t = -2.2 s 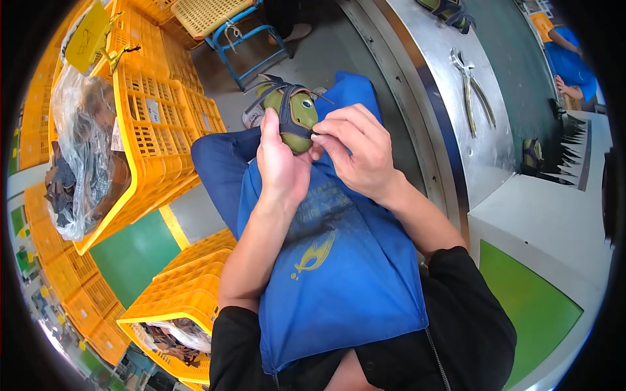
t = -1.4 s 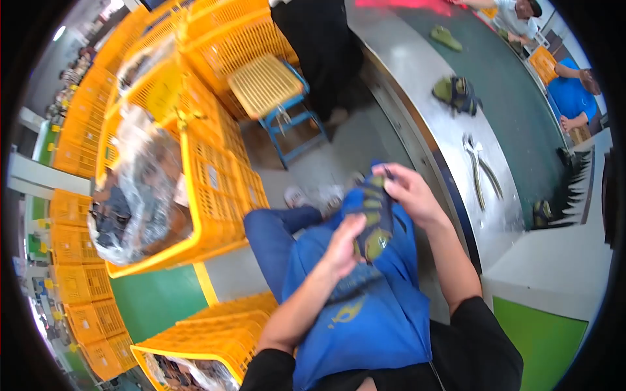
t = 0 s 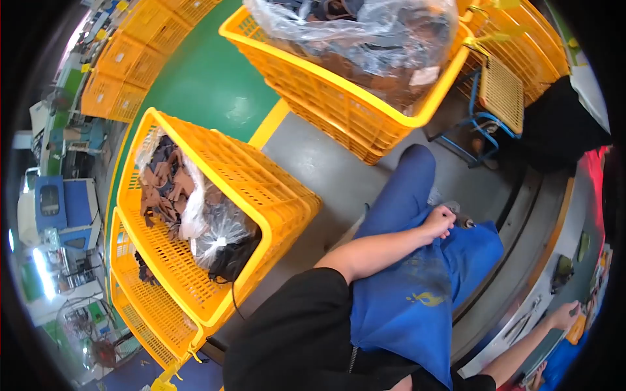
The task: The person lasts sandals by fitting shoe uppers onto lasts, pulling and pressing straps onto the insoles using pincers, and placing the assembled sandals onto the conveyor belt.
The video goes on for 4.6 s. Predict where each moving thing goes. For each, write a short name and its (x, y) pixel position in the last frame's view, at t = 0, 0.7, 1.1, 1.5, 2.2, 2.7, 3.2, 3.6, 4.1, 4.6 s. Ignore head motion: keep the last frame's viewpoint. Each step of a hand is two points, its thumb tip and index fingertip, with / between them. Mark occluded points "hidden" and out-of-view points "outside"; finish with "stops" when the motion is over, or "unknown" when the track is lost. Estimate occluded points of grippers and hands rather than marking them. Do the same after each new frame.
navy sandal on green last: (562, 272) (562, 272) (561, 276) (568, 274) (452, 285) (452, 286) (453, 284) (461, 259) (473, 254) (477, 259)
left hand: (454, 215)/(453, 216) (450, 214)/(448, 213) (449, 216)/(446, 215) (450, 217)/(447, 215) (471, 254)/(471, 267) (467, 260)/(468, 265) (467, 258)/(466, 258) (474, 220)/(472, 224) (466, 221)/(475, 227) (471, 235)/(461, 214)
right hand: (578, 301)/(579, 303) (575, 281)/(577, 281) (563, 290)/(556, 295) (574, 283)/(573, 285) (470, 278)/(475, 267) (450, 306)/(462, 290) (460, 304)/(468, 294) (459, 294)/(465, 293) (468, 275)/(496, 270) (478, 277)/(501, 265)

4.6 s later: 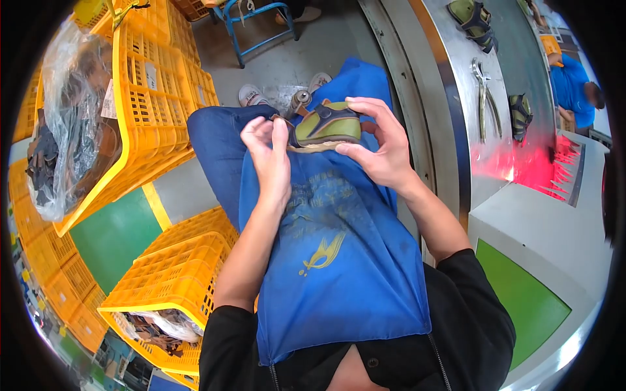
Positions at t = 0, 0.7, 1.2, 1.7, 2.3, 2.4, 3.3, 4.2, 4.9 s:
navy sandal on green last: (325, 127) (320, 130) (299, 108) (300, 110) (304, 106) (304, 107) (305, 107) (305, 101) (304, 97)
metal lasting pincers: (484, 96) (484, 96) (484, 96) (484, 96) (484, 96) (484, 96) (488, 77) (319, 99) (326, 97)
left hand: (283, 122)/(262, 114) (325, 149)/(304, 132) (303, 107)/(291, 91) (304, 107)/(296, 92) (306, 106)/(296, 90) (306, 105)/(295, 89) (306, 106)/(300, 88) (303, 108)/(292, 89) (301, 105)/(295, 84)
right hand: (340, 146)/(349, 104) (335, 126)/(336, 96) (308, 85)/(305, 76) (313, 84)/(310, 76) (325, 75)/(326, 67) (416, 48)/(417, 36) (498, 72)/(479, 62) (330, 111)/(329, 96) (333, 111)/(342, 104)

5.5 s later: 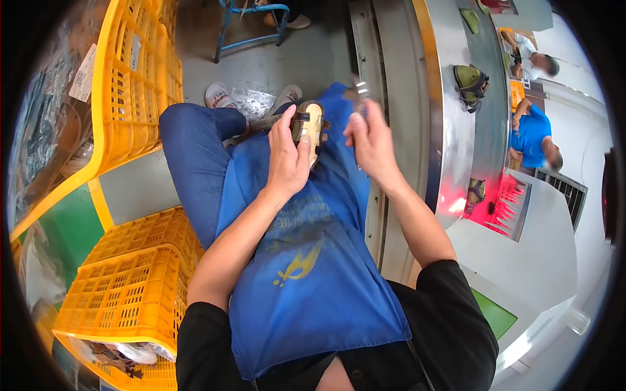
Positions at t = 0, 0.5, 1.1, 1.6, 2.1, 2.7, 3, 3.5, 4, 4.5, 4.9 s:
navy sandal on green last: (308, 129) (318, 122) (316, 120) (323, 119) (318, 118) (324, 121) (321, 118) (333, 123) (344, 112) (361, 140) (352, 138)
metal lasting pincers: (360, 106) (351, 145) (341, 136) (334, 133) (334, 122) (335, 129) (355, 102) (456, 133) (457, 163) stops
left hand: (311, 139)/(291, 109) (308, 114)/(296, 103) (308, 115)/(295, 101) (311, 133)/(303, 108) (310, 131)/(303, 108) (313, 131)/(314, 109) (314, 131)/(305, 108) (321, 139)/(329, 103) (342, 111)/(360, 123) (348, 132)/(378, 151) (337, 131)/(365, 148)
right hand: (350, 117)/(353, 99) (349, 147)/(344, 147) (338, 131)/(328, 137) (329, 144)/(337, 144) (334, 135)/(343, 137) (342, 145)/(351, 138) (349, 121)/(363, 77) (458, 142)/(468, 131) (448, 155)/(455, 151) (387, 175)/(398, 170) (377, 175)/(385, 171)

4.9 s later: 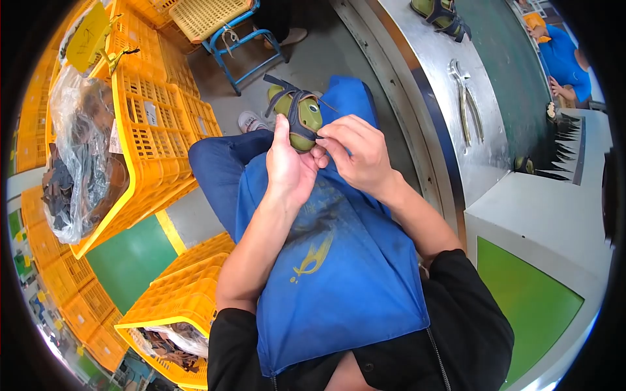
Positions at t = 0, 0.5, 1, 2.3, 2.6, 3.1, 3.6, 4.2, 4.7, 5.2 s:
navy sandal on green last: (298, 115) (324, 130) (466, 1) (514, 94) stops
navy sandal on green last: (440, 16) (440, 16) (440, 16) (437, 11) (313, 133) (309, 192) (305, 195) (306, 195) (305, 214) (284, 190)
left hand: (276, 115)/(312, 119) (299, 126)/(337, 149) (292, 128)/(305, 124) (278, 149)/(282, 145) (263, 135)/(283, 127) (271, 162)/(303, 152) (280, 163)/(300, 157) (285, 164)/(299, 159) (287, 179)/(298, 178) (242, 150)/(255, 151)
right hand: (322, 138)/(324, 131) (336, 79)/(325, 72) (494, 24)/(494, 25) (459, 6)/(464, 9) (323, 102)/(317, 85) (330, 169)/(330, 157) (327, 212)/(323, 200) (326, 213)/(318, 192) (330, 223)/(319, 215) (313, 210)/(310, 205)

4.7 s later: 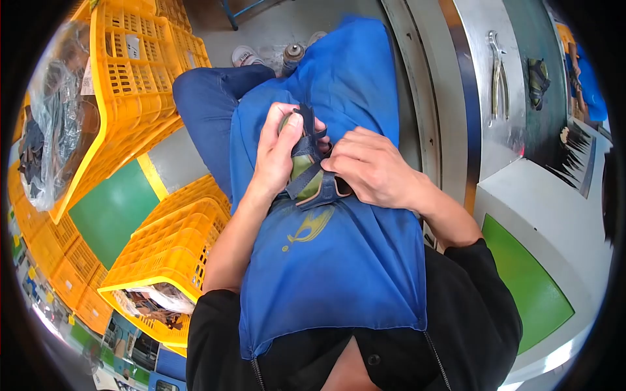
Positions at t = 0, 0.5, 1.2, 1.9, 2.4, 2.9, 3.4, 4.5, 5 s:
navy sandal on green last: (309, 159) (286, 128) (314, 101) (308, 100) (294, 66) (289, 65) (292, 64) (297, 56) (295, 53)
metal lasting pincers: (498, 72) (498, 72) (498, 72) (498, 72) (498, 72) (498, 72) (499, 63) (362, 68) (313, 48)
left hand: (293, 114)/(306, 115) (239, 77)/(255, 80) (318, 142)/(303, 78) (323, 126)/(292, 88) (297, 66)/(278, 52) (292, 61)/(282, 49) (292, 58)/(282, 50) (295, 56)/(278, 45) (294, 56)/(279, 42)
right hand: (341, 173)/(329, 163) (323, 156)/(321, 149) (325, 125)/(330, 72) (324, 100)/(324, 70) (303, 39)/(302, 27) (297, 34)/(299, 25) (491, 44)/(509, 44) (357, 28)/(328, 44) (317, 56)/(312, 39)

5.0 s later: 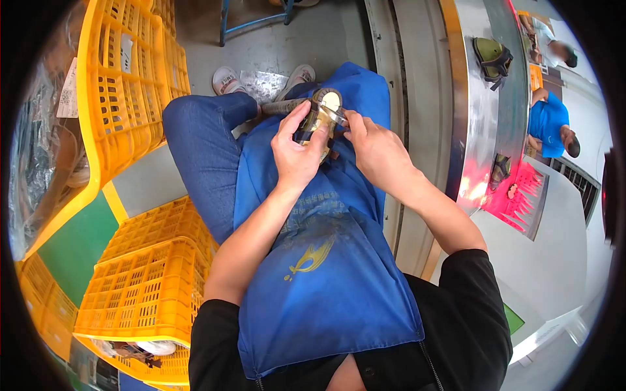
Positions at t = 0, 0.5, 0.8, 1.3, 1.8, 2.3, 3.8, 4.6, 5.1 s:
navy sandal on green last: (320, 117) (320, 119) (319, 118) (326, 117) (321, 118) (337, 122) (345, 109) (344, 109) (364, 106)
metal lasting pincers: (339, 118) (342, 121) (343, 117) (350, 114) (349, 99) (372, 131) (349, 115) (382, 93) (484, 126)
left hand: (323, 124)/(307, 103) (322, 127)/(309, 104) (323, 128)/(309, 105) (325, 125)/(325, 103) (321, 127)/(305, 103) (325, 105)/(314, 88) (327, 125)/(323, 93) (327, 124)/(317, 94) (340, 127)/(367, 91)
right hand: (350, 136)/(349, 115) (351, 134)/(351, 118) (350, 132)/(360, 126) (360, 132)/(369, 125) (349, 117)/(352, 78) (368, 136)/(359, 131) (354, 131)/(365, 129) (390, 115)/(393, 80) (484, 141)/(497, 131)

